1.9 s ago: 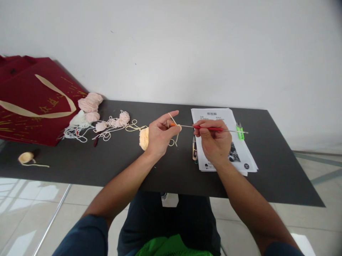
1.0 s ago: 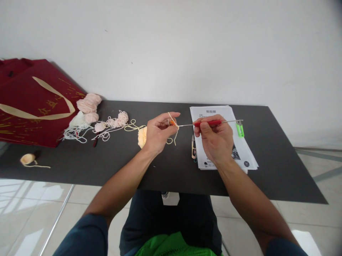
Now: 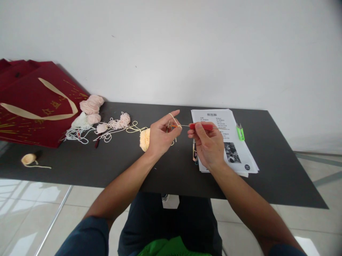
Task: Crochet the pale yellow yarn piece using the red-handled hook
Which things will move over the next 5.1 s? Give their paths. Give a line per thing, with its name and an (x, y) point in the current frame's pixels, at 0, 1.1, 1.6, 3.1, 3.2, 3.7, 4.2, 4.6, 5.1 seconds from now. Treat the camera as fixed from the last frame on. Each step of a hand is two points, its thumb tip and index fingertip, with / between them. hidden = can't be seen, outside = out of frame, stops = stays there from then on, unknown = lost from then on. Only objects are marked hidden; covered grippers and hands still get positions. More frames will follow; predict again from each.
pale yellow crochet piece: (178, 127) (180, 125) (178, 126) (175, 134) (175, 132) (175, 135) (179, 126) stops
left hand: (183, 127)/(180, 111) (182, 125)/(178, 111) (181, 127)/(178, 112) (176, 134)/(181, 126) (177, 133)/(180, 124) (175, 134)/(180, 127) (183, 128)/(183, 122) (183, 127)/(181, 112) (181, 129)/(181, 116)
right hand: (196, 123)/(197, 125) (195, 127)/(195, 125) (199, 126)/(201, 126) (198, 130)/(201, 129) (199, 129)/(202, 128) (198, 130)/(202, 129) (199, 122)/(199, 124) stops

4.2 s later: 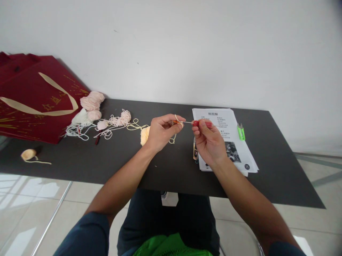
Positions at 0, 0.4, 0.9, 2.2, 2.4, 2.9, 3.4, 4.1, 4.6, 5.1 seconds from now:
red-handled crochet hook: (204, 124) (201, 124) (202, 125) (209, 124) (210, 126) (208, 124) (200, 129) (202, 126) (204, 125) (203, 131)
pale yellow crochet piece: (180, 124) (180, 125) (179, 125) (179, 126) (178, 126) (180, 126) (185, 128) stops
left hand: (185, 126)/(184, 120) (184, 125)/(183, 111) (182, 127)/(182, 114) (184, 127)/(182, 114) (182, 127)/(181, 114) (184, 126)/(182, 114) (193, 131)/(187, 117) (190, 131)/(188, 118) stops
right hand: (200, 120)/(200, 123) (197, 121)/(196, 123) (198, 121)/(197, 123) (203, 121)/(204, 124) (203, 124)/(206, 125) (203, 122)/(203, 124) (189, 129)/(192, 126) (190, 126)/(193, 125) (190, 126)/(194, 124) (187, 129)/(191, 126)

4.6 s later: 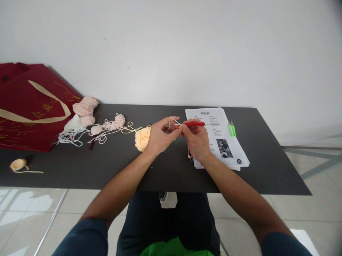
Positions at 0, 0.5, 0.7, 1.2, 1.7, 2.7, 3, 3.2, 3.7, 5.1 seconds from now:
red-handled crochet hook: (194, 124) (194, 129) (196, 129) (196, 128) (195, 130) (195, 131) (194, 131) (195, 130) stops

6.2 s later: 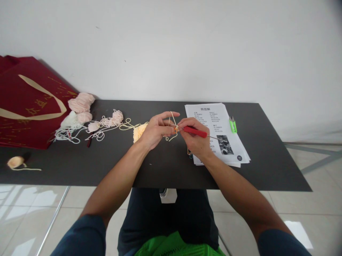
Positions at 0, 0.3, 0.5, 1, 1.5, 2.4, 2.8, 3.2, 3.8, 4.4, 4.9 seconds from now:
red-handled crochet hook: (195, 132) (195, 132) (195, 132) (195, 133) (197, 130) (194, 127) (195, 124) (196, 120) (198, 121) (199, 123) (191, 134)
pale yellow crochet piece: (177, 129) (177, 129) (177, 129) (177, 130) (178, 128) (176, 125) (173, 122) (172, 121) (172, 121) (172, 121) (169, 119)
left hand: (177, 132)/(179, 116) (178, 131)/(179, 115) (178, 131)/(179, 116) (180, 133)/(179, 117) (176, 135)/(179, 120) (178, 124)/(172, 111) (176, 122)/(168, 108) (175, 121)/(165, 106) (175, 121)/(161, 102) (174, 121)/(163, 104) (171, 118)/(159, 106)
right hand: (180, 127)/(179, 128) (180, 128)/(180, 129) (180, 128)/(180, 129) (180, 129)/(179, 129) (179, 125)/(182, 126) (182, 125)/(182, 123) (183, 121)/(184, 121) (186, 117)/(184, 118) (187, 120)/(189, 118) (186, 124)/(189, 121) (180, 130)/(177, 127)

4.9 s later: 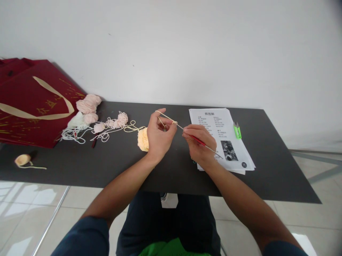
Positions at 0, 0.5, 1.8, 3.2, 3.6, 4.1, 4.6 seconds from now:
red-handled crochet hook: (197, 139) (196, 142) (207, 131) (201, 123) stops
left hand: (177, 123)/(166, 110) (181, 122)/(170, 112) (181, 127)/(169, 108) (182, 127)/(175, 112) (182, 126)/(172, 110) (182, 127)/(172, 110) (183, 128)/(171, 106)
right hand: (185, 135)/(183, 132) (184, 137)/(182, 131) (193, 128)/(193, 127) (195, 119)/(193, 121) (193, 120)/(192, 122) (194, 121)/(193, 122) (195, 122)/(195, 122)

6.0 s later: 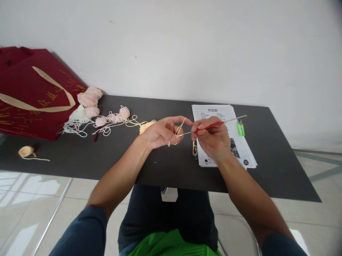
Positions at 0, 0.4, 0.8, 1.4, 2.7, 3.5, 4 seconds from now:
red-handled crochet hook: (211, 127) (210, 126) (207, 121) stops
pale yellow crochet piece: (177, 136) (177, 136) (177, 134) (177, 132) (180, 123) (179, 123) (180, 125)
left hand: (178, 140)/(191, 126) (177, 141)/(190, 125) (180, 139)/(188, 121) (180, 138)/(190, 118) (185, 126)/(182, 112) (185, 125)/(179, 108) (185, 127)/(181, 103)
right hand: (199, 130)/(201, 129) (198, 132)/(202, 129) (197, 124)/(198, 123) (198, 126)/(200, 124) (200, 120)/(201, 121) (198, 117)/(196, 119) (199, 120)/(202, 119)

